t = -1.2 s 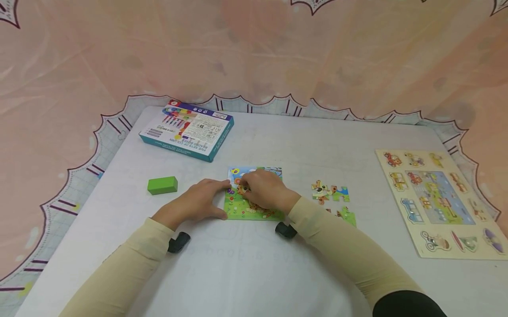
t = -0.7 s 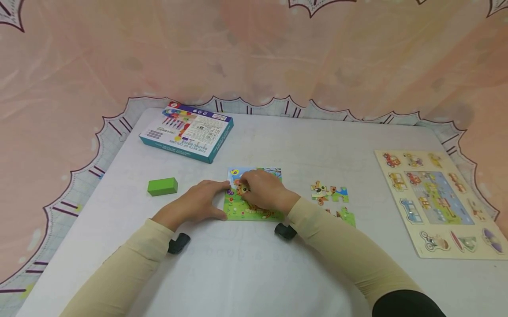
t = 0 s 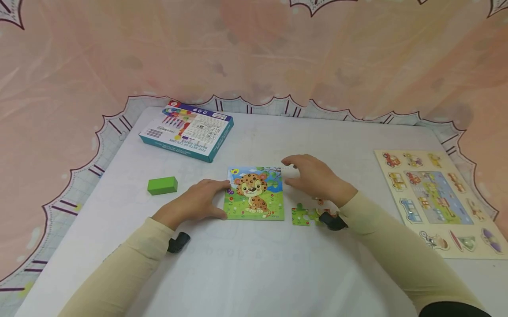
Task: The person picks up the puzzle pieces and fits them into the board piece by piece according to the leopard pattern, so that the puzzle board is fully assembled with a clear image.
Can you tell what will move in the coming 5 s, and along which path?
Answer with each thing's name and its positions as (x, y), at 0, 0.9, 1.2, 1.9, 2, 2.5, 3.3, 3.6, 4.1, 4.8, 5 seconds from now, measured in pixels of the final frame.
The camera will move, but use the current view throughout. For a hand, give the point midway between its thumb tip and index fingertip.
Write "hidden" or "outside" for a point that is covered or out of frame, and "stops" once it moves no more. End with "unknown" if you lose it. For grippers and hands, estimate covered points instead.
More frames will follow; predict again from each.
jigsaw piece with leopard face: (319, 188) (319, 186) (320, 189) (319, 189) (318, 188) (308, 185) (281, 185) (274, 187) (263, 186) (255, 189) (253, 189)
right hand: (278, 172) (306, 189) (311, 192) (311, 190) (311, 189) (301, 184) (274, 184) (267, 184) (255, 185) (248, 186) (248, 187)

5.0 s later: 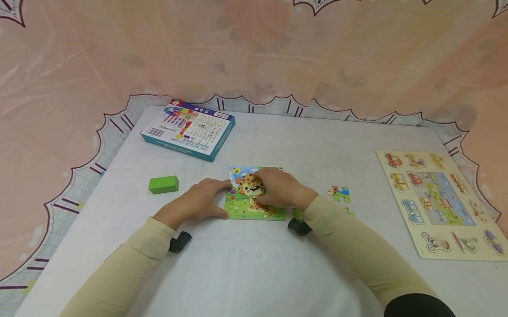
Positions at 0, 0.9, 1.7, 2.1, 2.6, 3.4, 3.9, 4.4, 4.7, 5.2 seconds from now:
right hand: (249, 187) (248, 188) (247, 189) (247, 189) (247, 191) (247, 188) (278, 179) (309, 183) (322, 187) (334, 193)

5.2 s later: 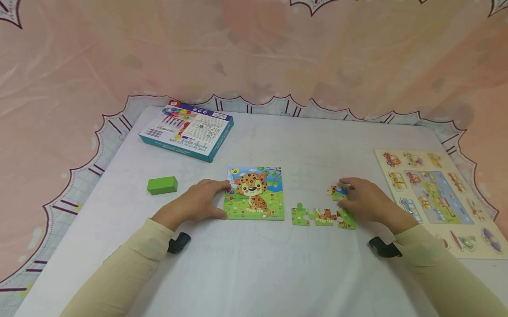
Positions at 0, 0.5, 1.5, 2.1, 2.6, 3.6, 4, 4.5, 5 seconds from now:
blue and green jigsaw piece: (338, 192) (338, 192) (336, 189) (327, 185) (308, 185) (280, 188) (276, 189) (272, 189) (271, 189)
right hand: (332, 192) (336, 193) (333, 191) (325, 186) (306, 186) (279, 188) (275, 190) (269, 190) (267, 190)

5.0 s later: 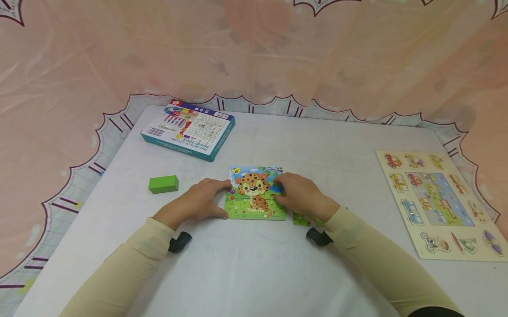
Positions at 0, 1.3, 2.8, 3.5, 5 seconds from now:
green grass corner jigsaw piece: (300, 219) (300, 219) (300, 219) (301, 214) (298, 208)
right hand: (268, 190) (269, 189) (285, 192) (296, 211) (297, 208)

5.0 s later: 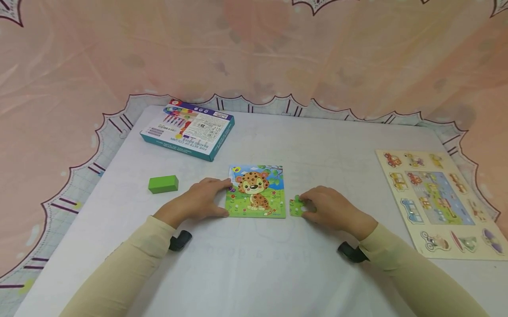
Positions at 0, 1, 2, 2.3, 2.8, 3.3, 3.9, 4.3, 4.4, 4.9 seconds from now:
green grass corner jigsaw piece: (298, 207) (293, 202) (268, 202) (260, 203) (249, 202) (242, 202) (238, 203) stops
right hand: (297, 207) (295, 201) (268, 201) (260, 201) (249, 200) (243, 200) (239, 201) stops

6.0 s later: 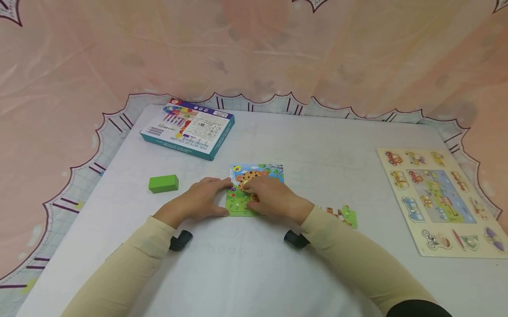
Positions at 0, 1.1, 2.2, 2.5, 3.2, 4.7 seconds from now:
jigsaw piece with leopard body: (329, 212) hidden (325, 212) (323, 210) (316, 206) (268, 200)
right hand: (241, 197) (297, 200) (317, 212) (316, 211) (307, 208) (264, 202)

